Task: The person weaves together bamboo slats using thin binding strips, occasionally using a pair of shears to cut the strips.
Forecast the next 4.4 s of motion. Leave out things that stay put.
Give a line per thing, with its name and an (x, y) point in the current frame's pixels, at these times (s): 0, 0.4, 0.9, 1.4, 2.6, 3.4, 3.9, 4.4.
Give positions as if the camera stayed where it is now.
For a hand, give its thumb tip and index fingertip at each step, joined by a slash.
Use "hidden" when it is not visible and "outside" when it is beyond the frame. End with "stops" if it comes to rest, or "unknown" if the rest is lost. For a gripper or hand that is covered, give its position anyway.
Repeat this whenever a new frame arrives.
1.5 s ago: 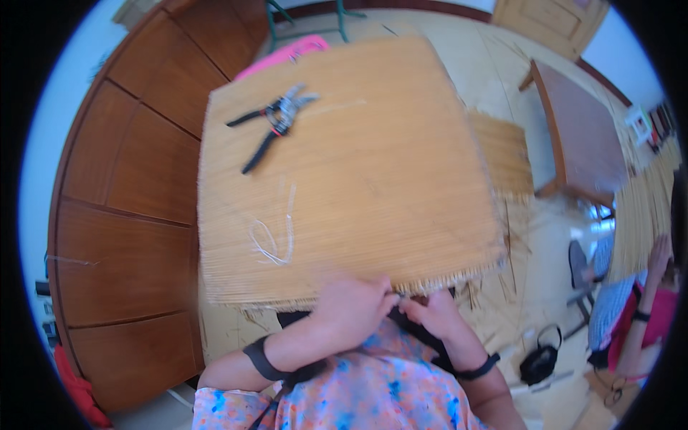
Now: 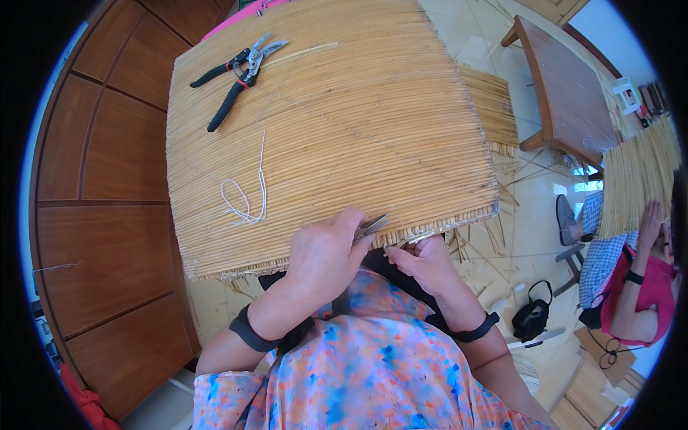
small metal thread snips: (367, 229) (390, 251) (399, 247) (395, 241) (414, 240) (392, 228) (414, 231) (428, 236)
thin frayed binding strip: (413, 241) (420, 240) (422, 241) (419, 238) (466, 235) (427, 237) (434, 231) (449, 231)
left hand: (366, 238)/(357, 224) (377, 255)/(374, 242) (386, 253)/(388, 243) (394, 251)/(391, 237) (397, 247)/(401, 235) (396, 235)/(393, 223) (415, 241)/(406, 224) (424, 246)/(410, 235)
right hand: (385, 250)/(383, 233) (400, 261)/(400, 259) (407, 261)/(413, 259) (422, 228)/(420, 237) (469, 247)/(472, 243) (445, 219)/(437, 228) (448, 218)/(439, 229) (459, 214)/(446, 230)

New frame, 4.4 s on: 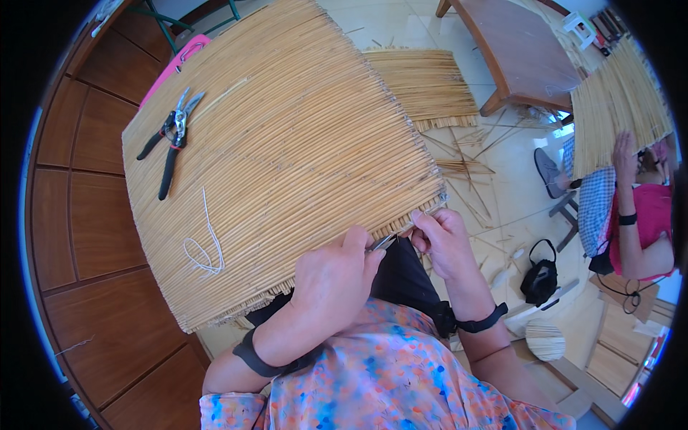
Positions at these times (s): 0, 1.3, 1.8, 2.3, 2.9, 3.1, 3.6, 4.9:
small metal thread snips: (380, 244) (387, 239) (388, 238) (390, 239) (406, 236) (382, 237) (394, 234) (392, 236)
thin frayed binding strip: (406, 230) (405, 230) (405, 230) (408, 231) (421, 227) (411, 230) stops
left hand: (379, 255)/(361, 248) (379, 246)/(370, 244) (380, 244)/(372, 243) (388, 246)/(375, 246) (398, 248)/(384, 243) (380, 240)/(369, 239) (393, 234)/(376, 240) (388, 239)/(374, 242)
right hand: (412, 211)/(404, 230) (411, 216)/(405, 231) (410, 216)/(404, 233) (413, 216)/(404, 235) (431, 207)/(415, 225) (418, 213)/(409, 234) (421, 213)/(418, 231) (423, 215)/(410, 232)

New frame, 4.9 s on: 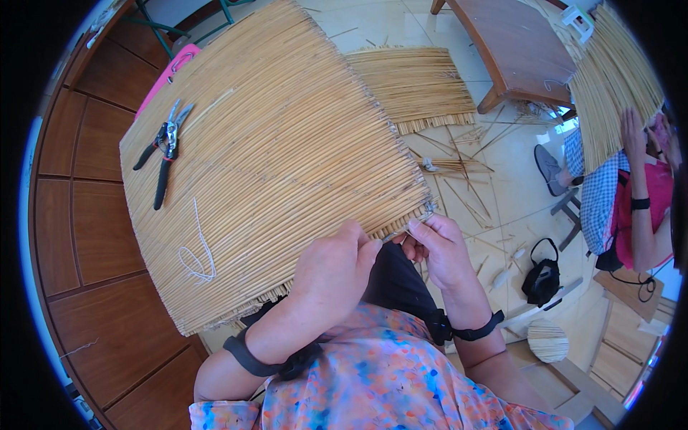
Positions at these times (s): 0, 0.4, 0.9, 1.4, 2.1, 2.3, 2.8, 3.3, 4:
small metal thread snips: (376, 241) (380, 239) (373, 236) (387, 234) (353, 216) (350, 206) (360, 203) stops
thin frayed binding strip: (399, 235) (399, 236) (401, 236) (406, 231) (405, 236) (375, 249) (387, 242) (404, 250) (404, 241)
left hand: (372, 243)/(359, 247) (374, 241)/(362, 245) (370, 238)/(359, 242) (385, 233)/(370, 238) (365, 215)/(357, 221) (351, 209)/(341, 213) (360, 209)/(346, 211) (353, 210)/(343, 209) (353, 212)/(343, 210)
right hand: (409, 219)/(397, 236) (409, 220)/(397, 235) (410, 219)/(396, 236) (416, 214)/(395, 235) (420, 213)/(398, 233) (389, 230)/(385, 247) (385, 235)/(386, 249) (407, 244)/(413, 247) (411, 221)/(414, 237)

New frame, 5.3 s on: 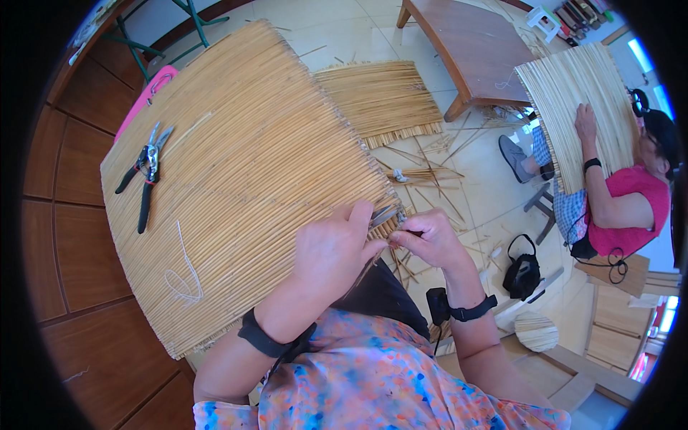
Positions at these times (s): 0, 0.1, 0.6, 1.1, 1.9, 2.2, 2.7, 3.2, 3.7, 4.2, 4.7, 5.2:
thin frayed binding strip: (389, 245) (387, 243) (392, 273) (403, 234) (398, 234) (397, 225) (415, 241) (406, 225) (394, 227) (399, 228) (394, 222) (395, 223)
right hand: (389, 236)/(393, 241) (389, 237)/(394, 242) (399, 242)/(400, 254) (403, 228)/(404, 233) (399, 227)/(396, 226) (397, 222)/(396, 224) (423, 228)/(412, 227) (409, 225)/(410, 223) (395, 224)/(394, 227) (401, 230)/(404, 230) (396, 224)/(399, 224) (398, 223)/(395, 224)

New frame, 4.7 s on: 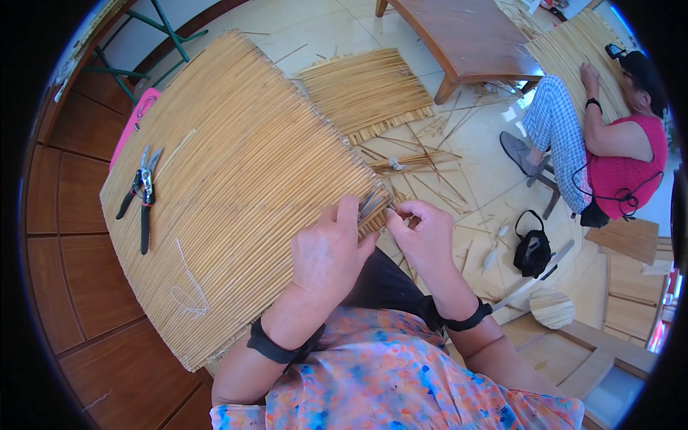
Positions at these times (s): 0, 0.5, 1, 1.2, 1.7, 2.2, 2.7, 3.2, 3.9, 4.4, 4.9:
small metal thread snips: (367, 206) (369, 207) (368, 208) (369, 208) (364, 208) (380, 223) (390, 218) (390, 216) (371, 206) (357, 260) (378, 240)
thin frayed binding strip: (390, 214) (391, 215) (393, 217) (394, 218) (387, 225) (397, 222) (398, 220) (398, 218) (400, 226) (382, 232) (391, 232)
left hand: (370, 234)/(352, 210) (370, 236)/(353, 210) (369, 238)/(354, 209) (369, 238)/(353, 210) (369, 237)/(352, 211) (365, 241)/(365, 222) (367, 234)/(376, 218) (368, 233)/(379, 212) (366, 219)/(360, 200) (359, 271)/(349, 254) (360, 252)/(364, 239)
right hand: (392, 215)/(395, 215) (394, 214)/(391, 215) (394, 215)/(392, 217) (393, 215)/(393, 220) (391, 226)/(384, 224) (396, 225)/(399, 230) (395, 228)/(399, 230) (396, 225)/(397, 227) (398, 231)/(397, 233) (385, 234)/(379, 230) (390, 234)/(390, 238)

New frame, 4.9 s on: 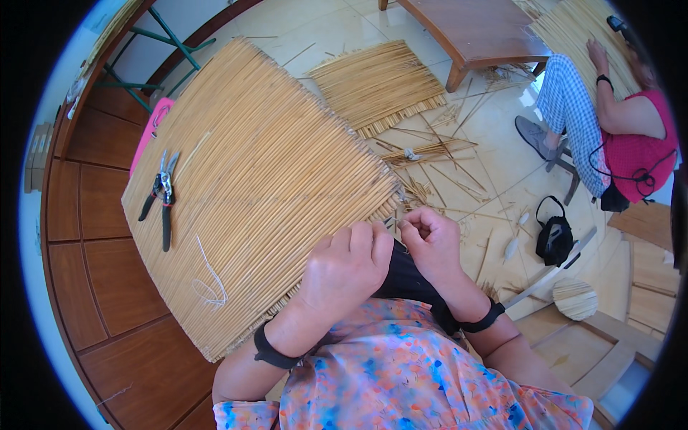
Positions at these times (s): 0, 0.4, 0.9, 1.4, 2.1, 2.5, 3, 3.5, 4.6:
small metal thread snips: (385, 227) (384, 221) (384, 222) (385, 223) (276, 283) (329, 263) (345, 245) (325, 243) (321, 241)
left hand: (368, 239)/(371, 226) (369, 232)/(370, 221) (371, 234)/(371, 219) (372, 240)/(370, 225) (287, 288)/(274, 274) (333, 283)/(315, 250) (339, 259)/(329, 231) (339, 256)/(319, 235) (335, 255)/(315, 232)
right hand: (400, 222)/(401, 226) (400, 225)/(399, 228) (399, 229)/(398, 230) (412, 224)/(410, 226) (372, 245)/(370, 246) (363, 241)/(361, 249) (392, 247)/(387, 244) (382, 221)/(381, 213) (379, 227)/(382, 222)

